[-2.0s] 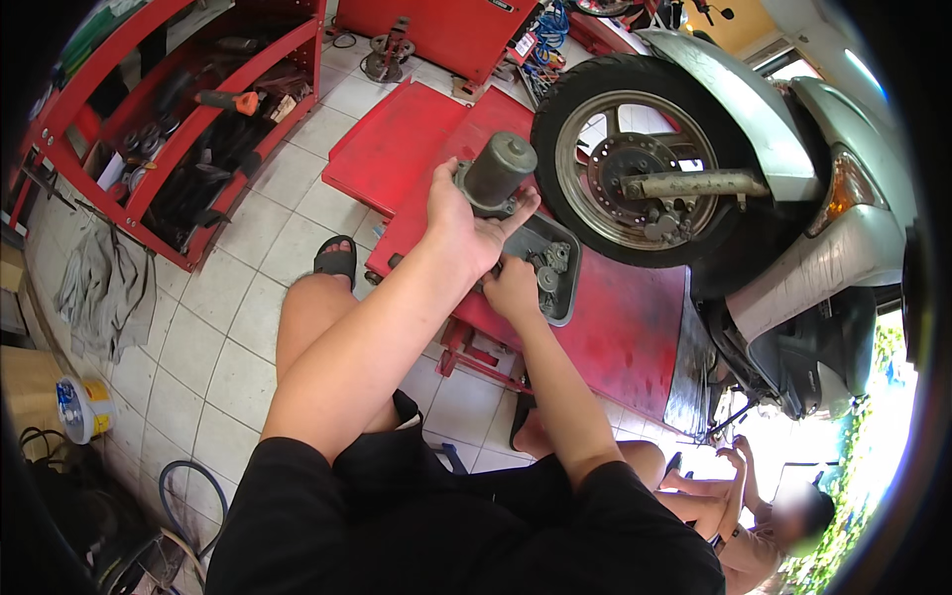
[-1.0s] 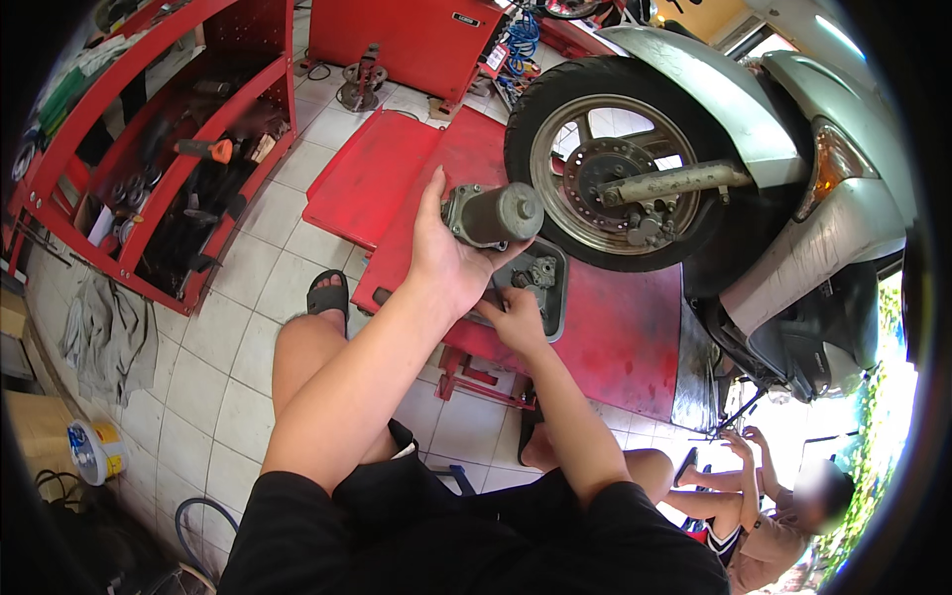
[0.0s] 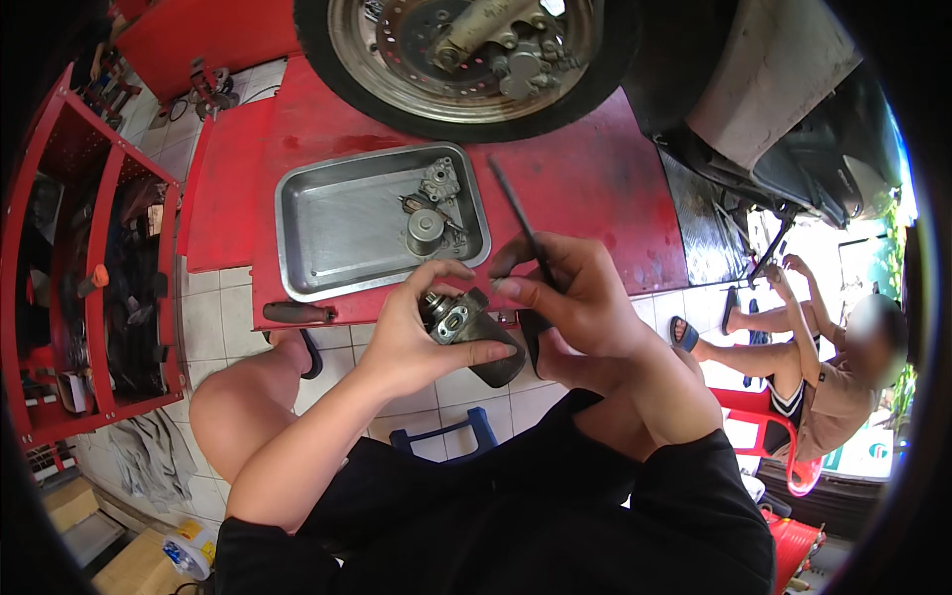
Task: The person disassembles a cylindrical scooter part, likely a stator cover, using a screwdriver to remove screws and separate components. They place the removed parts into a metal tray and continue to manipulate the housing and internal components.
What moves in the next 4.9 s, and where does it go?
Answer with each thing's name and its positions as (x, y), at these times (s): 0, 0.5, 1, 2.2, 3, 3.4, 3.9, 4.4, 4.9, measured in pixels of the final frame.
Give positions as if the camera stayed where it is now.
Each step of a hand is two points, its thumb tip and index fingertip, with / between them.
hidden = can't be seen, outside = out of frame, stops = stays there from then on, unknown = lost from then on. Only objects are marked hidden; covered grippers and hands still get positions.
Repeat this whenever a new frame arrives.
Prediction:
grey cylindrical starter motor: (473, 333) (459, 358) (448, 350) (456, 365) (451, 348) (452, 347) (455, 353) stops
long black screwdriver: (528, 231) (511, 298) (504, 293) (528, 331) (508, 319) (508, 324) (508, 331) (506, 341) (510, 331)
left hand: (505, 355)/(472, 277) (495, 374)/(476, 276) (403, 290)/(472, 273) (437, 312)/(474, 285) (445, 308)/(457, 272) (451, 308)/(460, 272) (459, 314)/(465, 275) (463, 315)/(472, 278) (455, 309)/(469, 278)
right hand: (505, 286)/(496, 272) (503, 337)/(493, 316) (495, 330)/(469, 289) (492, 343)/(491, 334) (487, 334)/(484, 315) (491, 332)/(489, 312) (490, 340)/(493, 318) (485, 354)/(493, 320) (486, 347)/(495, 321)

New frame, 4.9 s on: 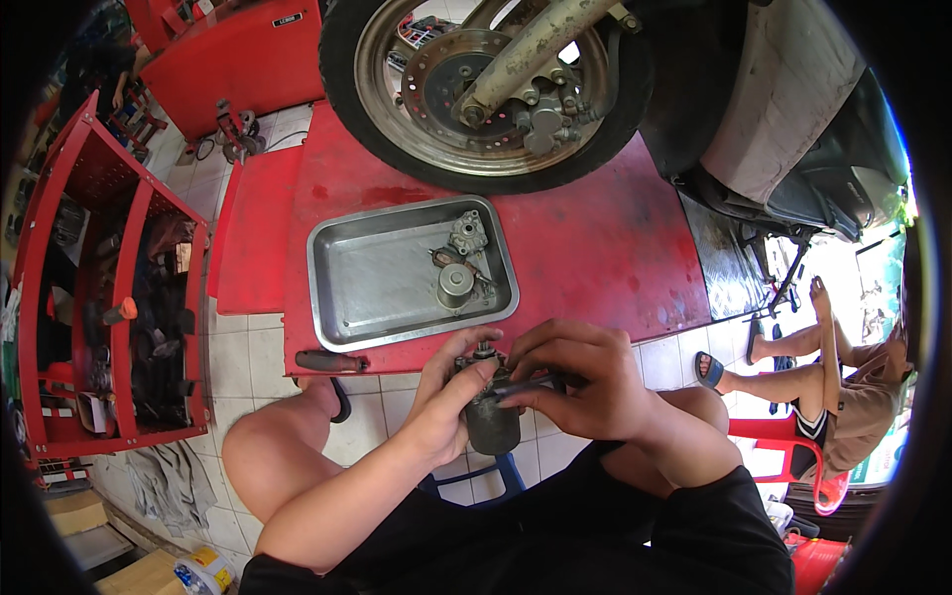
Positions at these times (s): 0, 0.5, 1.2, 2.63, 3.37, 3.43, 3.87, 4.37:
grey cylindrical starter motor: (489, 408) (485, 392) (466, 342) (477, 356) (478, 363) (480, 365) (481, 366) (382, 298)
long black screwdriver: (538, 384) (535, 355) (628, 257) (606, 289) (608, 287) (607, 283) (616, 309) (586, 274)
left hand: (486, 363)/(498, 332) (475, 343)/(490, 324) (448, 294)/(460, 289) (466, 306)/(471, 303) (472, 309)/(475, 310) (473, 309)/(476, 311) (473, 312)/(482, 310) (338, 244)/(385, 245)
right hand: (516, 400)/(524, 375) (503, 383)/(514, 342) (610, 267)/(607, 250) (581, 303)/(569, 277) (569, 311)/(564, 291) (571, 306)/(564, 280) (574, 324)/(581, 315) (557, 260)/(554, 250)

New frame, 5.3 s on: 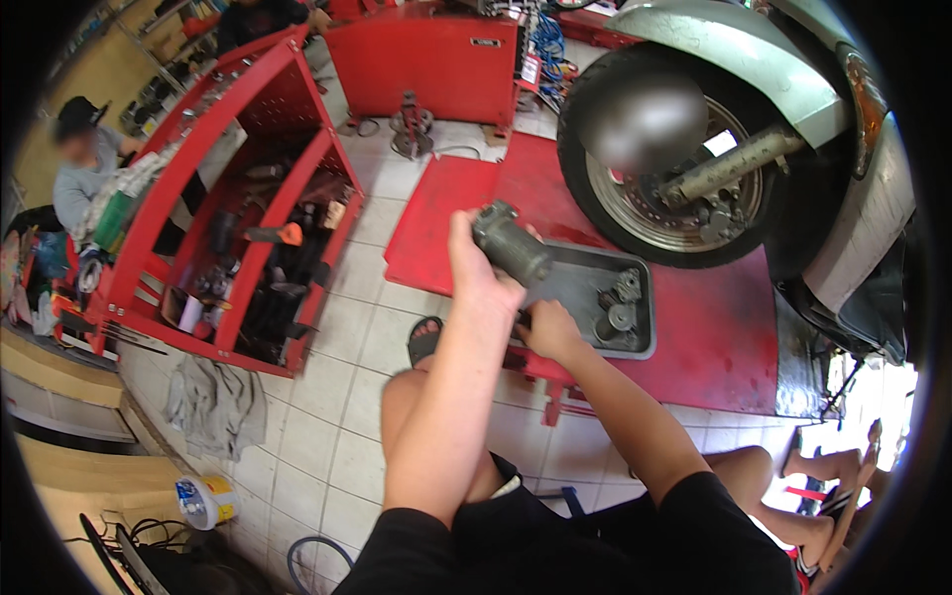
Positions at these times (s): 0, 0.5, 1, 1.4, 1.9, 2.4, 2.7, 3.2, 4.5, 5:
grey cylindrical starter motor: (510, 245) (550, 269) (618, 345) (579, 311) (574, 316) (570, 320) (574, 319) (592, 322) (630, 361) (627, 364)
long black screwdriver: (524, 314) (630, 306) (680, 313) (731, 308) (718, 381) (711, 393) (706, 391) (747, 337) (663, 334) (660, 336)
left hand: (475, 208)/(499, 209) (524, 225)/(550, 234) (623, 294)/(627, 307) (578, 265)/(592, 280) unknown
right hand: (521, 330)/(530, 321) (617, 334)/(614, 325) (668, 332)/(669, 319) (721, 334)/(727, 327) (716, 396)/(720, 394) (699, 400)/(706, 395) (703, 401)/(704, 397) (729, 359)/(733, 356) (655, 350)/(664, 327) (650, 351)/(657, 328)

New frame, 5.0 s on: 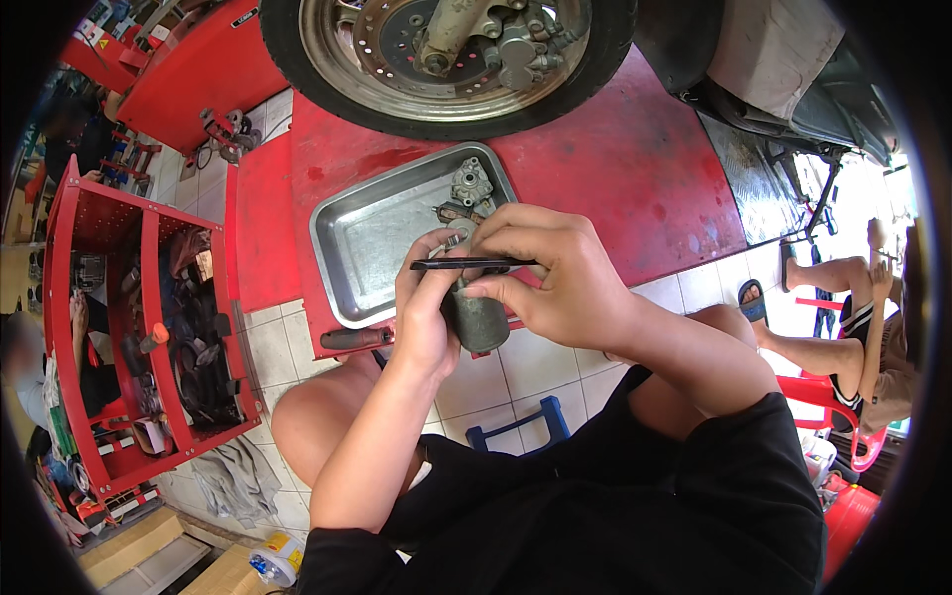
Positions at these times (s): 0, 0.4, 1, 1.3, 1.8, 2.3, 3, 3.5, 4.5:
long black screwdriver: (491, 263) (489, 258) (487, 265) (484, 266) (483, 275) (490, 288) (492, 287) (495, 278) (502, 261)
right hand: (485, 290)/(480, 257) (475, 291)/(485, 254) (469, 293)/(478, 260) (472, 293)/(483, 263) (482, 288)/(487, 264) (482, 302)/(476, 265) (480, 310)/(477, 275) (486, 301)/(484, 270) (486, 297)/(481, 259)

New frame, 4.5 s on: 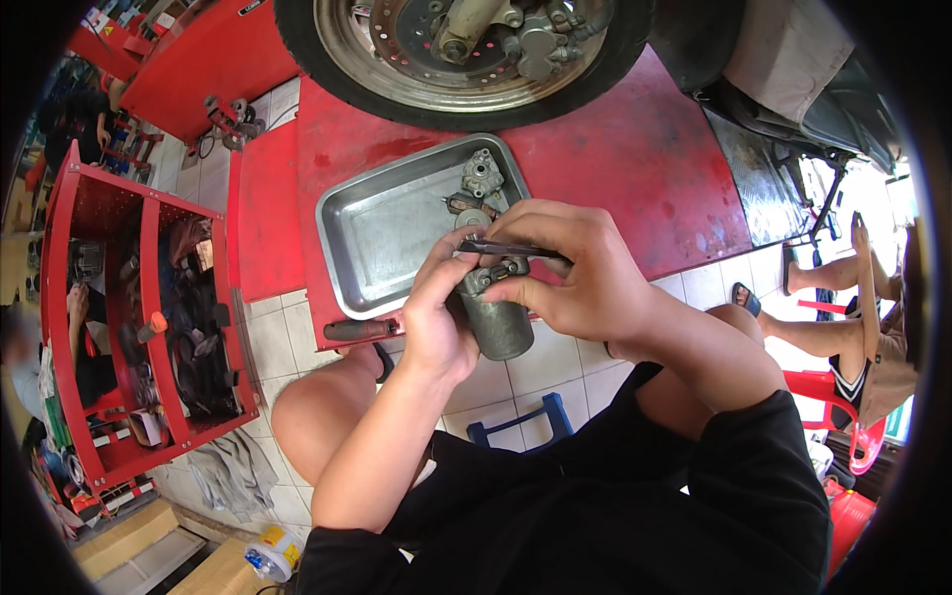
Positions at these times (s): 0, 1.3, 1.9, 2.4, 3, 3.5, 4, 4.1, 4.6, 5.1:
grey cylindrical starter motor: (495, 309) (502, 312) (501, 307) (487, 294) (492, 300) (502, 304) (505, 307) (504, 309) (513, 314) (516, 312)
long black screwdriver: (521, 250) (522, 262) (551, 230) (617, 169) (633, 213) (624, 206) (619, 214) (621, 217) (626, 229) (653, 256)
left hand: (458, 248)/(490, 230) (469, 257)/(493, 233) (471, 249)/(492, 229) (453, 245)/(484, 244) (466, 245)/(479, 242) (478, 248)/(496, 252) (478, 249)/(503, 255) (477, 250)/(503, 256) (497, 260)/(498, 253) (500, 255)/(504, 249)
right hand: (504, 286)/(499, 247) (494, 308)/(499, 259) (527, 267)/(521, 226) (623, 174)/(592, 159) (591, 234)/(578, 217) (582, 233)/(564, 178) (582, 240)/(550, 187) (583, 242)/(557, 224) (600, 266)/(573, 269) (580, 274)/(567, 272)

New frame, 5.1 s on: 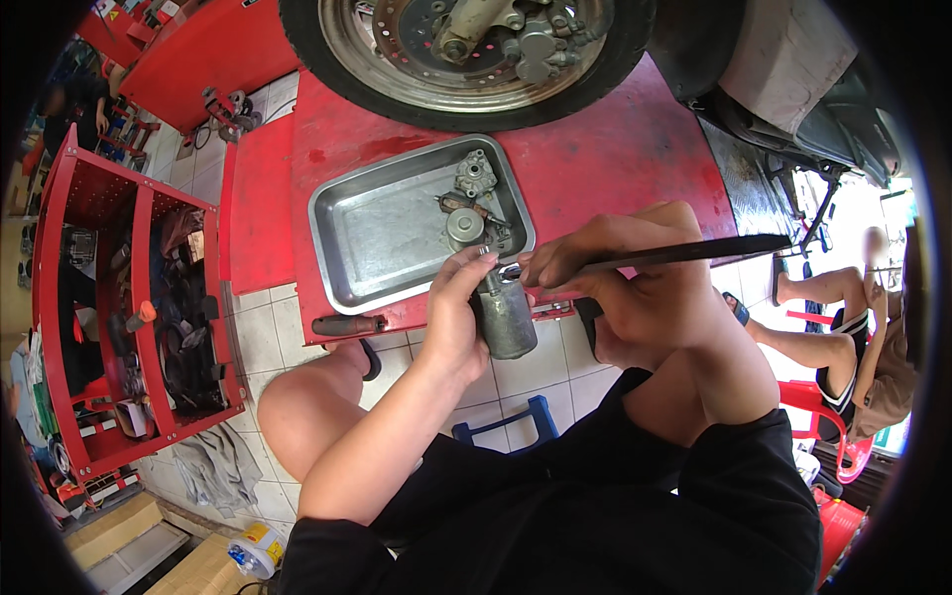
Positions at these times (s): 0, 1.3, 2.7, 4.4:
grey cylindrical starter motor: (503, 312) (434, 241) (379, 250) (381, 227)
long black screwdriver: (640, 257) (622, 116) (539, 166) (547, 184)
left hand: (488, 255)/(492, 249) (424, 207)/(392, 188) (363, 222)/(338, 200) (467, 247)/(452, 218)
right hand: (567, 274)/(554, 271) (583, 176)/(589, 165) (581, 210)/(575, 196) (583, 208)/(556, 197)

